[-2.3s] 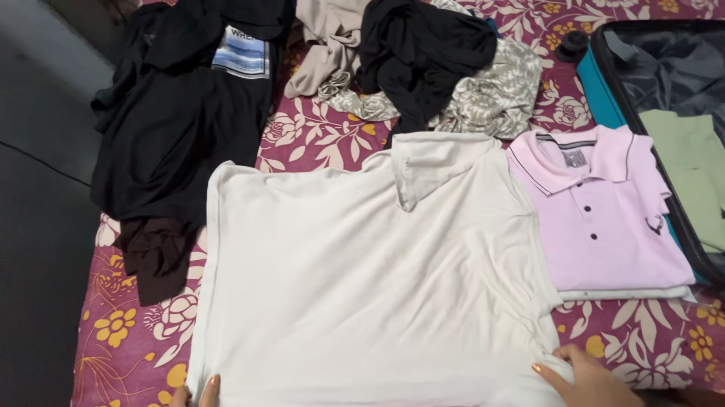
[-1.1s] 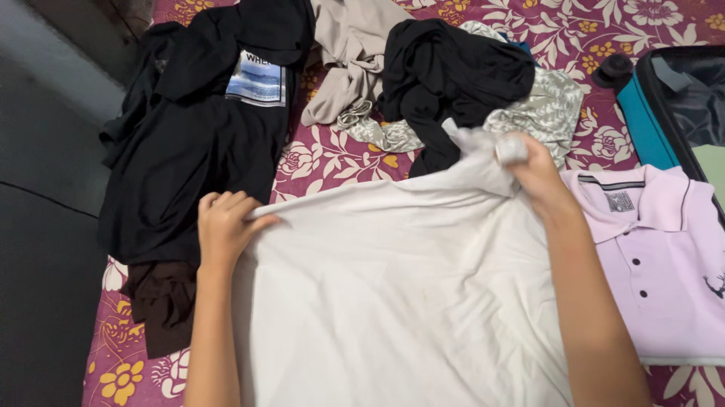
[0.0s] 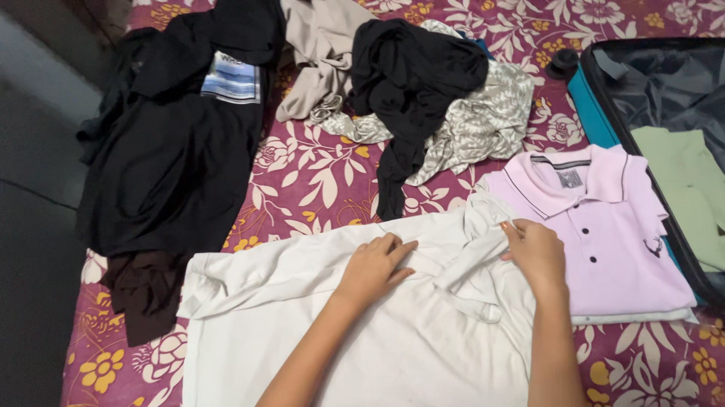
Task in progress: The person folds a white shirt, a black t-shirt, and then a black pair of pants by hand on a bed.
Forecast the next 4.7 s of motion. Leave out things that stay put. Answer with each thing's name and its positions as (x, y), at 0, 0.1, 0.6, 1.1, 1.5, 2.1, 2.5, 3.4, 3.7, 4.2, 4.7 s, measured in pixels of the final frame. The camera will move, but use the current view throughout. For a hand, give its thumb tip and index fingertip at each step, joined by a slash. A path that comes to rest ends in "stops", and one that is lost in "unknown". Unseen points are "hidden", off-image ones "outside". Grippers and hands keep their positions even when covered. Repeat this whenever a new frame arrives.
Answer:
white printed t-shirt: (374, 328) (379, 327) (383, 317) (390, 297) (381, 308) (381, 315) (381, 312) (378, 295) (378, 286) (367, 277) (364, 277)
left hand: (412, 273)/(415, 243) (403, 275)/(407, 250) (262, 250)/(245, 244) (259, 219)/(239, 219) (414, 270)/(416, 247) (459, 296)/(463, 277) (368, 371)/(356, 320) (209, 341)/(202, 330) (227, 293)/(213, 282) (392, 336)/(394, 323) (250, 328)/(220, 320)
right hand: (503, 226)/(505, 230) (511, 235)/(514, 236) (484, 219)/(492, 200) (499, 181)/(508, 166) (483, 262)/(460, 244) (553, 294)/(534, 282) (578, 352)/(547, 336) (566, 285)/(557, 277) (561, 274)/(550, 239) (519, 350)/(536, 356) (537, 310)/(546, 292)

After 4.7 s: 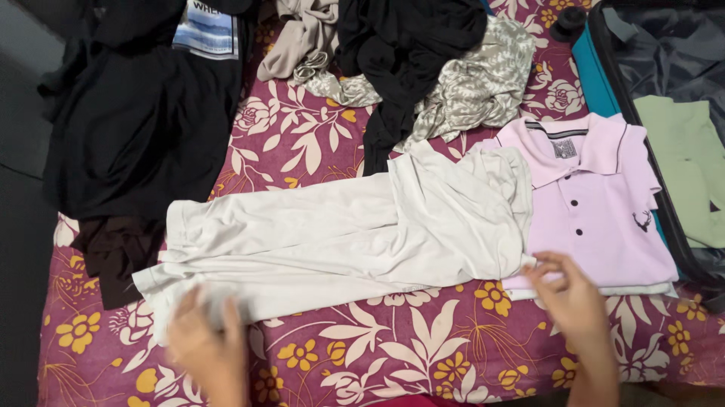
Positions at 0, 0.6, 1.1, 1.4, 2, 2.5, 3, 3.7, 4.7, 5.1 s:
white printed t-shirt: (351, 243) (357, 249) (366, 251) (371, 250) (362, 256) (359, 253) (380, 250) (389, 253) (415, 247) (426, 244)
left hand: (234, 296)/(202, 288) (186, 329)/(154, 327) (175, 331)/(129, 334) (359, 240)/(343, 215) (411, 187)/(405, 194) (410, 188)/(404, 207) (287, 266)/(268, 249) (217, 293)/(173, 286) (272, 309)/(268, 270) (347, 307)/(320, 277)
right hand: (527, 273)/(538, 255) (550, 268)/(560, 247) (544, 285)/(575, 261) (478, 222)/(489, 195) (521, 164)/(515, 182) (507, 167)/(514, 179) (421, 218)/(424, 187) (229, 282)/(220, 249) (281, 214)/(285, 182) (330, 213)/(344, 171)

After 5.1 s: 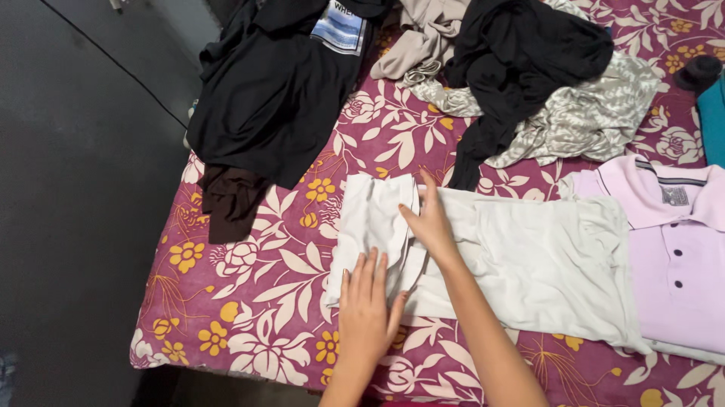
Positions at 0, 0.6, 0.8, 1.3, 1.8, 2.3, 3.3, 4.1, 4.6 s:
white printed t-shirt: (487, 260) (485, 260) (487, 260) (487, 258) (471, 258) (400, 252) (443, 243) (450, 256) (466, 175)
left hand: (403, 293)/(387, 259) (408, 290)/(403, 276) (363, 270)/(363, 248) (362, 255)/(349, 222) (345, 231)/(330, 218) (316, 251)/(295, 213) (470, 296)/(454, 246) (407, 249)/(400, 238) (466, 218)/(479, 174)
right hand: (400, 207)/(423, 171) (396, 229)/(415, 219) (394, 231)/(404, 212) (381, 246)/(386, 210) (369, 253)/(381, 217) (353, 249)/(340, 226) (501, 231)/(521, 202) (462, 232)/(476, 202) (464, 204)/(455, 186)

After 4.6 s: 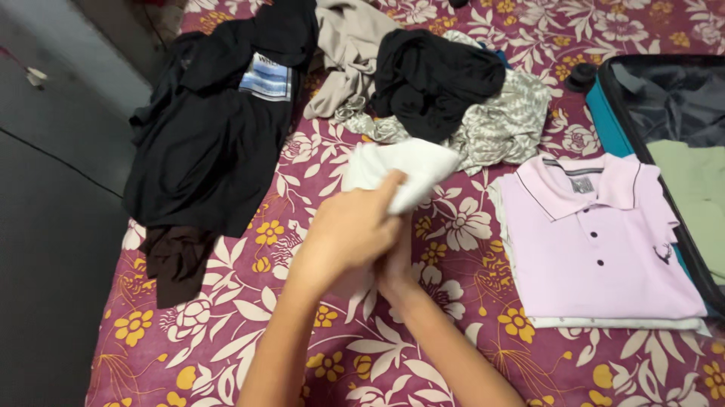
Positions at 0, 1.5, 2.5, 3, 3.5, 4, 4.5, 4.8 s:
white printed t-shirt: (391, 187) (402, 243) (393, 250) (569, 230) (607, 230) stops
black t-shirt with blue graphic: (217, 124) (217, 124) (217, 124) (217, 124) (217, 124) (217, 124) (187, 127) (252, 172)
left hand: (387, 222)/(391, 183) (371, 257)/(344, 230) (356, 237)/(328, 227) (510, 228)/(485, 198) (374, 235)/(362, 209) (359, 244)/(345, 219) (245, 207)/(241, 205) (364, 269)/(365, 264)
right hand: (395, 213)/(389, 198) (421, 247)/(433, 214) (438, 239)/(451, 218) (651, 211)/(689, 187) (400, 241)/(398, 212) (377, 260)/(370, 232) (378, 258)/(371, 231) (401, 229)/(387, 216)

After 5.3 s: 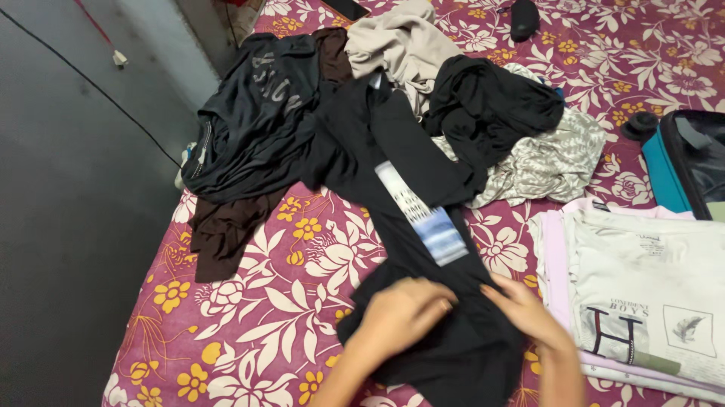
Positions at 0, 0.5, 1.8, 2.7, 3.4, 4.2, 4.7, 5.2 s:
black t-shirt with blue graphic: (419, 232) (453, 232) (415, 232) (414, 228) (421, 221) (459, 249) (306, 136) (433, 184)
left hand: (444, 305)/(448, 299) (352, 195)/(327, 184) (335, 180)/(332, 179) (337, 180)/(330, 180) (353, 194)/(341, 188) (348, 234)/(339, 225) unknown
right hand: (484, 293)/(473, 280) (449, 220)/(461, 191) (423, 241)/(422, 246) (454, 175)/(456, 176) (484, 190)/(480, 176) (596, 177)/(589, 168) outside (625, 14)/(597, 6)

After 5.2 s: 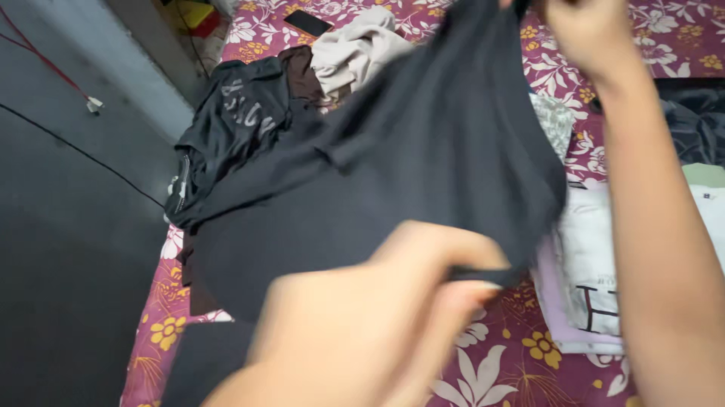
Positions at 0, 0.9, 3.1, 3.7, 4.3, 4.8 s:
black t-shirt with blue graphic: (374, 192) (445, 267) (449, 253) (414, 267) (404, 290) (395, 306)
left hand: (470, 295)/(468, 261) (311, 276)/(297, 259) (276, 314)/(271, 310) (210, 304)/(215, 324) (161, 382)/(161, 379) (272, 258)/(266, 238)
right hand: (531, 15)/(506, 11) (350, 245)/(341, 225) (381, 96)/(374, 74) (566, 339)/(581, 339) (631, 378)/(623, 386) (474, 294)/(495, 266)

